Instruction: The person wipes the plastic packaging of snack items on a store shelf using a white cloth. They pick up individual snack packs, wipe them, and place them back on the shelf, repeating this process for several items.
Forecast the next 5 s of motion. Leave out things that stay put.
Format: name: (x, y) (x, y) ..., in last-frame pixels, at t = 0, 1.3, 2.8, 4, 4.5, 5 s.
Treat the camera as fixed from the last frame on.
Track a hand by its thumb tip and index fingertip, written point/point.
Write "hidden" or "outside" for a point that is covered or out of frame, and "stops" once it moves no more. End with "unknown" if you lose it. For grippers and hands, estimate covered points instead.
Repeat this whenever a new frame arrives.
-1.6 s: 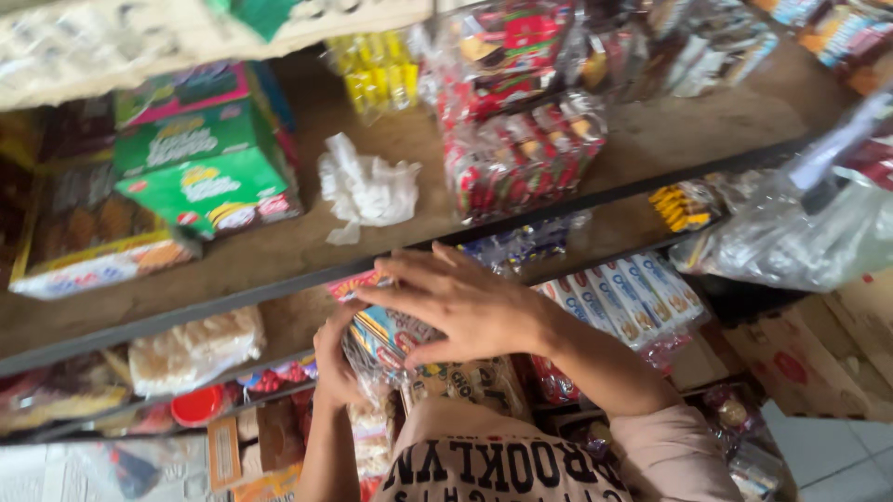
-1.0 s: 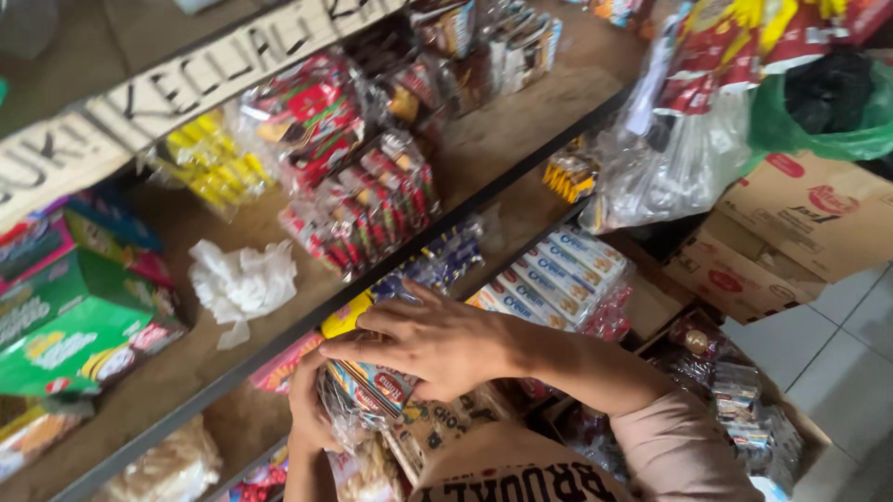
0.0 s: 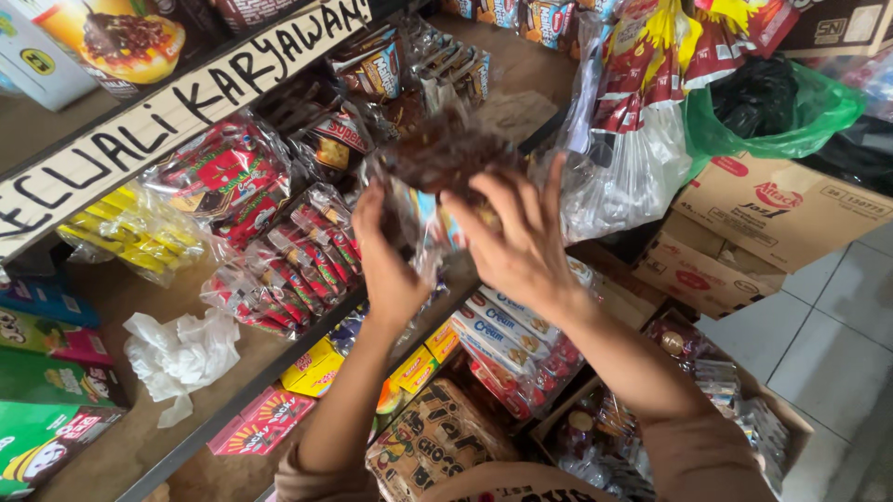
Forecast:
brown and blue wafer multipack: (444, 188) (402, 64) hidden hidden hidden hidden
left hand: (436, 236)/(381, 190) (452, 157)/(403, 104) (484, 343)/(484, 320) (620, 461)/(615, 441) (621, 455)/(614, 442) (633, 454)/(628, 449)
right hand: (471, 226)/(448, 197) (392, 18)/(390, 8) (484, 349)/(492, 325) (621, 449)/(628, 448) (675, 425)/(663, 439) (708, 434)/(689, 430)

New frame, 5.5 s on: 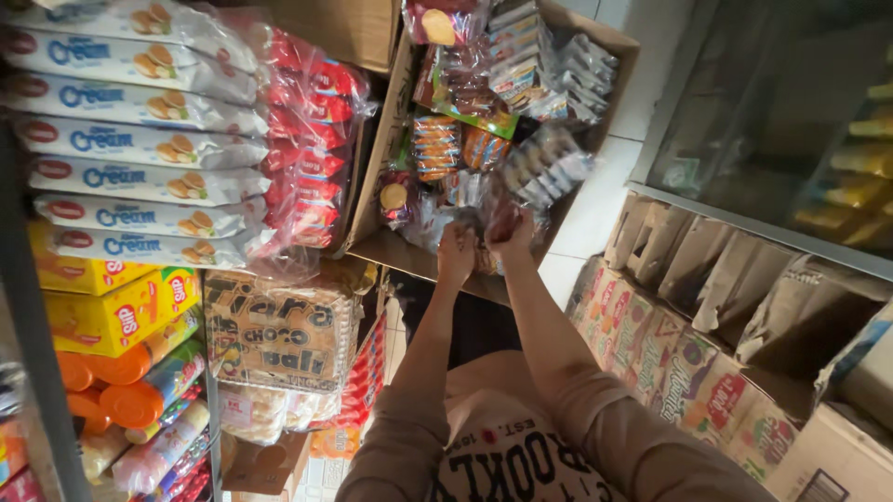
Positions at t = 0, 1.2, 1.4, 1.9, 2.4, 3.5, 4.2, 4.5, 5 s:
brown and blue wafer multipack: (484, 237) (301, 429) outside outside outside outside outside outside outside
left hand: (471, 226)/(461, 222) (347, 457)/(228, 426) outside outside outside outside outside outside outside
right hand: (523, 192)/(512, 200) (357, 424)/(260, 399) outside outside outside outside outside outside outside

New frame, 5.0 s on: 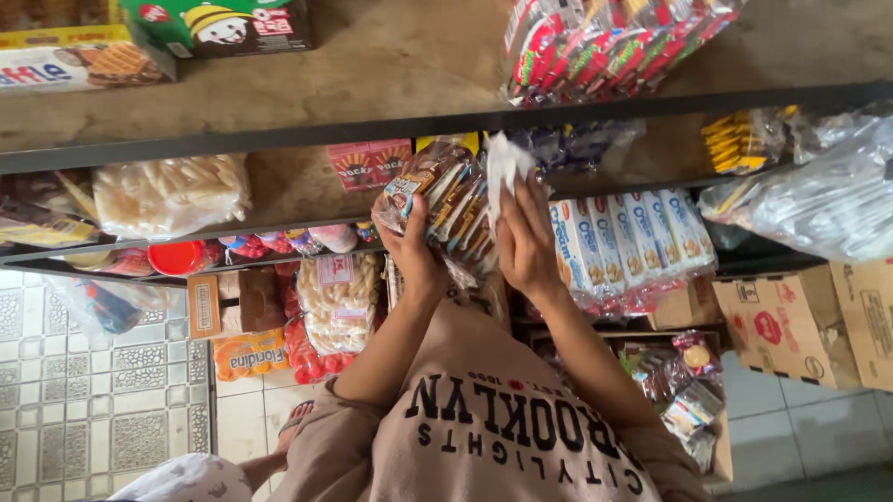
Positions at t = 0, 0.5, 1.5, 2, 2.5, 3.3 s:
brown and blue wafer multipack: (442, 204) (442, 195) (427, 203) (416, 229) (436, 211) (444, 200)
white cloth: (507, 170) (431, 229) (463, 228) (454, 172) (447, 248) (400, 216)
left hand: (417, 202)/(394, 188) (409, 207)/(400, 189) (393, 202)/(398, 183) (410, 209)/(411, 190) (385, 213)/(426, 199) (384, 225)/(416, 201)
right hand: (500, 219)/(497, 184) (447, 273)/(433, 248) (464, 265)/(456, 243) (446, 229)/(440, 194) (451, 290)/(447, 270) (407, 275)/(389, 253)

